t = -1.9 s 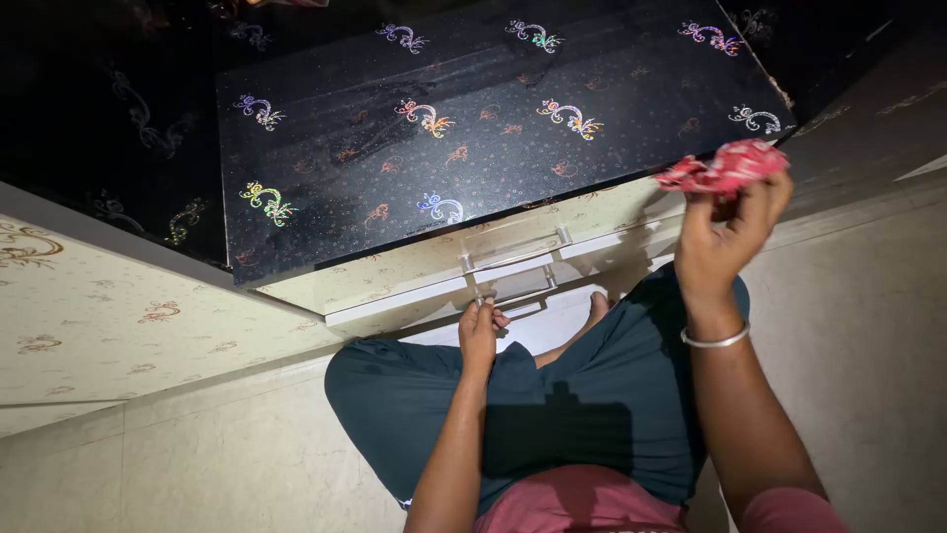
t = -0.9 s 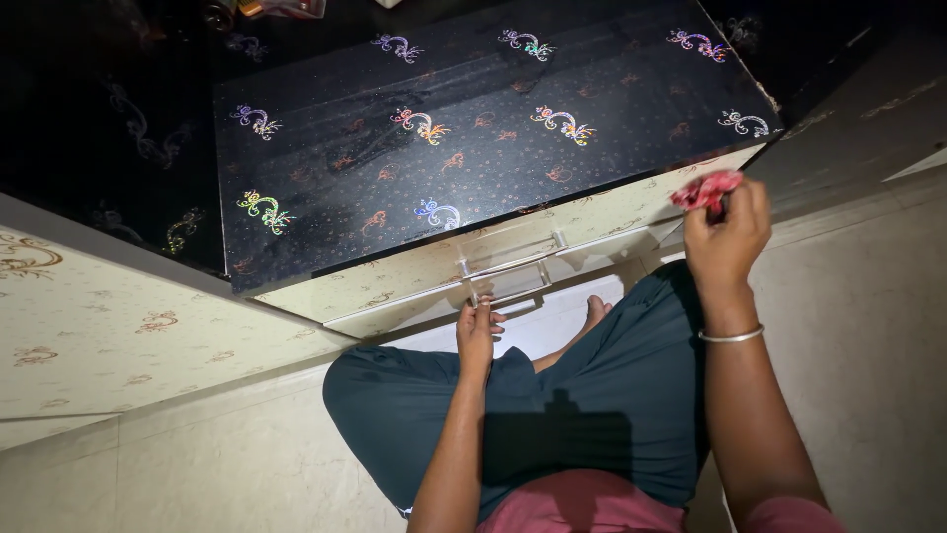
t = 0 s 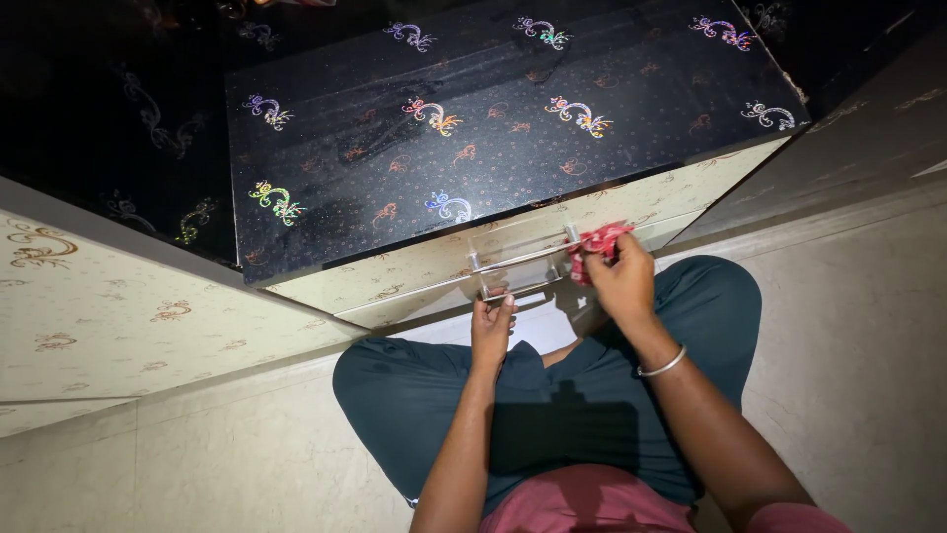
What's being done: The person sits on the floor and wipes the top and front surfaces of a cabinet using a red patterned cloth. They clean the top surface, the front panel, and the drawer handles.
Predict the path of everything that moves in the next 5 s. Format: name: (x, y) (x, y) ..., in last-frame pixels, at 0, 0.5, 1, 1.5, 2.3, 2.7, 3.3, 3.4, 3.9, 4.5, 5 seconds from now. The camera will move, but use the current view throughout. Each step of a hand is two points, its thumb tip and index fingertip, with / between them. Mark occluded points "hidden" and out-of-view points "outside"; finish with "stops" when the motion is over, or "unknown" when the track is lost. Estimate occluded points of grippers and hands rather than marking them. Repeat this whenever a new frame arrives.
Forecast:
red patterned cloth: (598, 244) (566, 253) (480, 281) (421, 279) (472, 252) (334, 275) (433, 210) (429, 210) (289, 228) (261, 176) (256, 101)
left hand: (512, 298)/(504, 291) (524, 300)/(526, 308) (491, 313)/(491, 308) (420, 294)/(404, 281) (463, 266)/(451, 250) (329, 285)/(311, 275) (474, 205)/(432, 163) (458, 204)/(422, 160) (311, 225)/(261, 196) (336, 169)/(278, 149) (329, 101)/(272, 77)
right hand: (590, 251)/(598, 247) (563, 254)/(571, 244) (488, 282)/(490, 273) (504, 300)/(495, 284) (526, 288)/(523, 280) (519, 290)/(518, 284) (514, 289)/(512, 283) (514, 288)/(513, 284) (509, 292)/(507, 286) stops

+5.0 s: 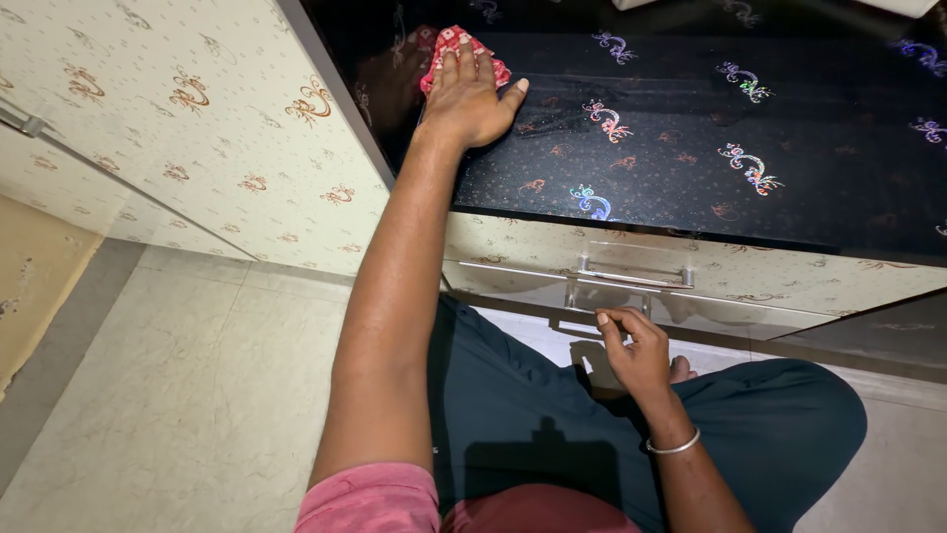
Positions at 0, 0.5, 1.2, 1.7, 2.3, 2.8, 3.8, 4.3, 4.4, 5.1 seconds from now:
red patterned cloth: (462, 62) (503, 122) (741, 196) (806, 144) (588, 88) (589, 134) (762, 161) (598, 181) (560, 176) (590, 191)
left hand: (523, 82)/(480, 47) (566, 169)/(530, 113) (784, 291)/(781, 200) (875, 219)/(846, 142) (646, 132)/(616, 83) (649, 193)/(615, 130) (834, 243)/(802, 155) (658, 247)/(631, 178) (621, 235)/(590, 172) (638, 243)/(627, 192)
right hand: (600, 317)/(600, 309) (597, 315)/(598, 308) (606, 330)/(616, 308) (614, 327)/(612, 311) (614, 320)/(611, 313) (610, 316)/(610, 311) (609, 329)/(612, 309) (608, 321)/(608, 314) (605, 321)/(606, 315) (647, 270)/(648, 259)

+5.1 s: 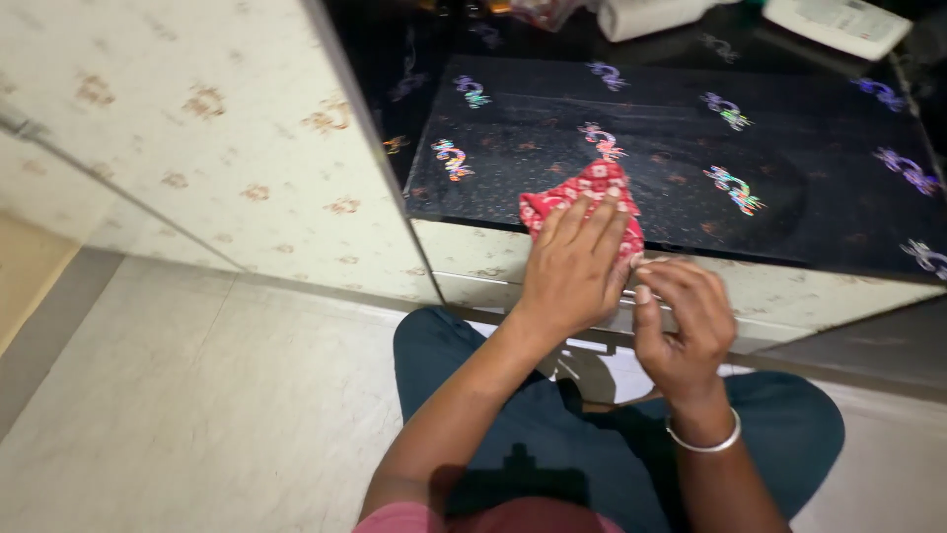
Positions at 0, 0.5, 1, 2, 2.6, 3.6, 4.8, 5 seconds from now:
red patterned cloth: (587, 207) (375, 210) (213, 56) hidden outside (326, 201) (283, 148) (221, 108)
left hand: (632, 259)/(623, 210) (338, 217)/(344, 195) (294, 89)/(230, 27) unknown
right hand: (641, 283)/(643, 273) (554, 252)/(564, 238) (371, 242)/(382, 195) (376, 241)/(388, 196) (379, 237)/(392, 195) (375, 238)/(386, 197) (387, 240)/(389, 196) (379, 238)/(386, 196)

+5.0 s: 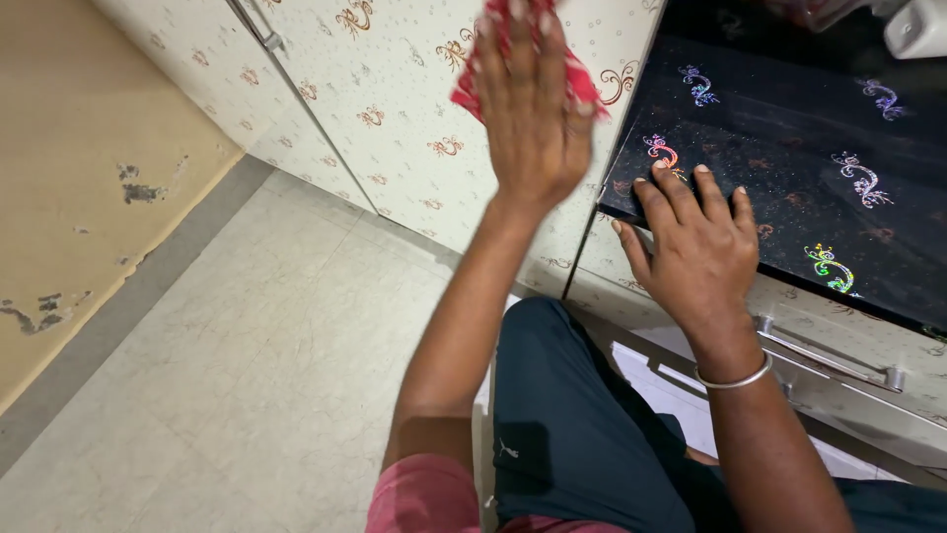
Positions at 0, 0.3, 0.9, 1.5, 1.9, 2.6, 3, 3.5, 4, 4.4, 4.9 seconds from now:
red patterned cloth: (521, 67) (431, 24) (285, 29) (316, 49) (431, 150) (581, 182) (558, 232) (509, 179) (370, 98) (322, 98) (368, 138)
left hand: (583, 92)/(555, 21) (472, 11)/outside outside (342, 55)/(299, 38) (456, 156)/(415, 138) (613, 213)/(585, 181) (582, 254)/(571, 222) (538, 205)/(499, 165) (393, 100)/(345, 80) (325, 88)/(295, 81) (392, 137)/(359, 141)

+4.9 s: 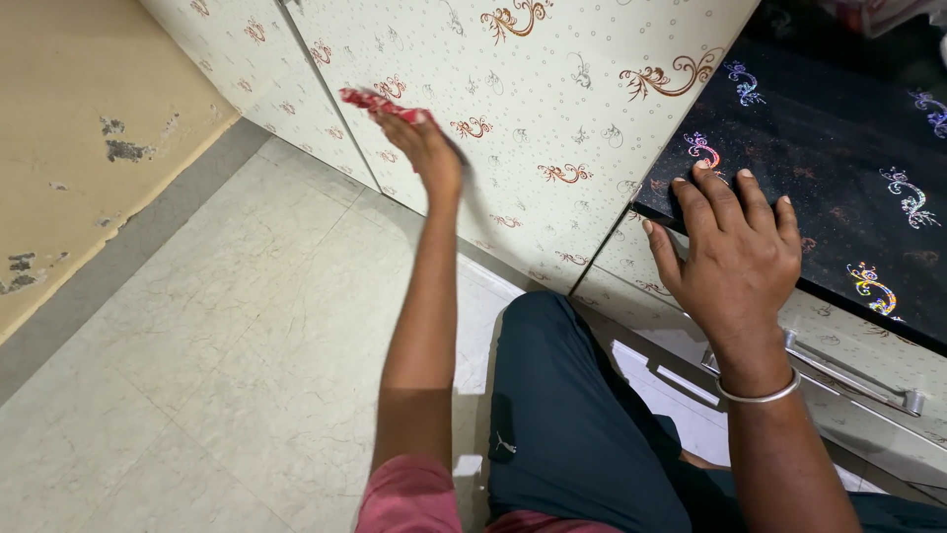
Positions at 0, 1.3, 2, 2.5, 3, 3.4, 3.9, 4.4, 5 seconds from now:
red patterned cloth: (388, 108) (562, 229) (382, 138) (426, 176) (514, 207) (461, 198) (402, 178) (444, 213) (516, 246)
left hand: (415, 109)/(377, 110) (591, 254)/(559, 225) (389, 132)/(363, 126) (425, 160)/(404, 170) (545, 221)/(502, 200) (463, 183)/(437, 189) (397, 164)/(384, 168) (443, 201)/(429, 212) (526, 235)/(498, 237)
right hand: (651, 220)/(685, 192) (657, 223)/(688, 191) (656, 221)/(686, 190) (658, 222)/(686, 191) (660, 222)/(688, 194) (663, 224)/(690, 196) (670, 228)/(694, 198) (668, 228)/(692, 201) (674, 232)/(698, 202)

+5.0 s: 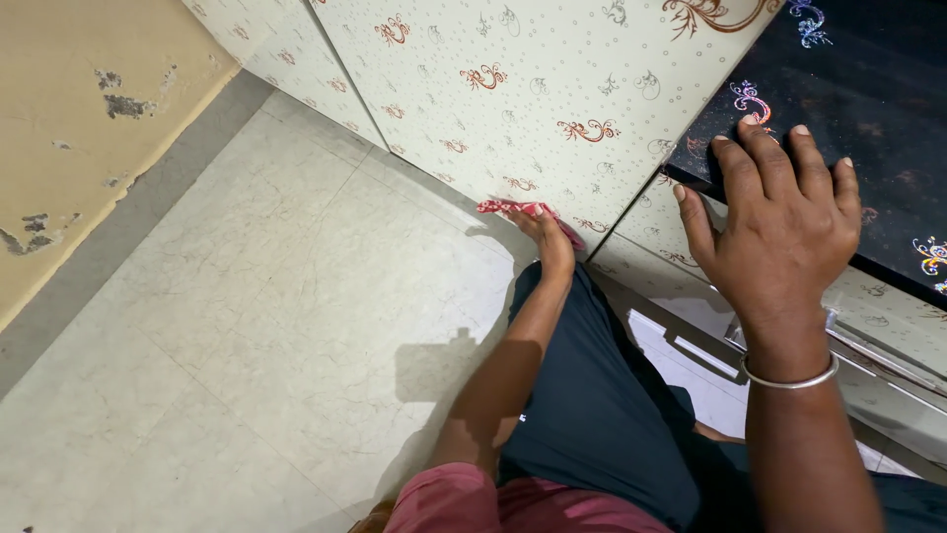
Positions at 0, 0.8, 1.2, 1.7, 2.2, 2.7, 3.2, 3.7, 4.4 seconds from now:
red patterned cloth: (530, 215) (560, 208) (619, 146) (641, 157) (594, 226) (516, 213) (455, 181) (402, 102) outside
left hand: (541, 203)/(511, 205) (596, 217)/(546, 207) (663, 196)/(621, 149) (670, 192)/(664, 159) (626, 247)/(586, 222) (533, 208)/(508, 212) (449, 174)/(446, 184) (407, 96)/(374, 85) (678, 34)/outside
right hand: (704, 200)/(733, 167) (701, 191)/(733, 157) (700, 193)/(735, 153) (703, 196)/(738, 160) (703, 194)/(737, 161) (704, 197)/(737, 161) (698, 194)/(730, 159) (691, 188)/(727, 159) (684, 185)/(722, 148)

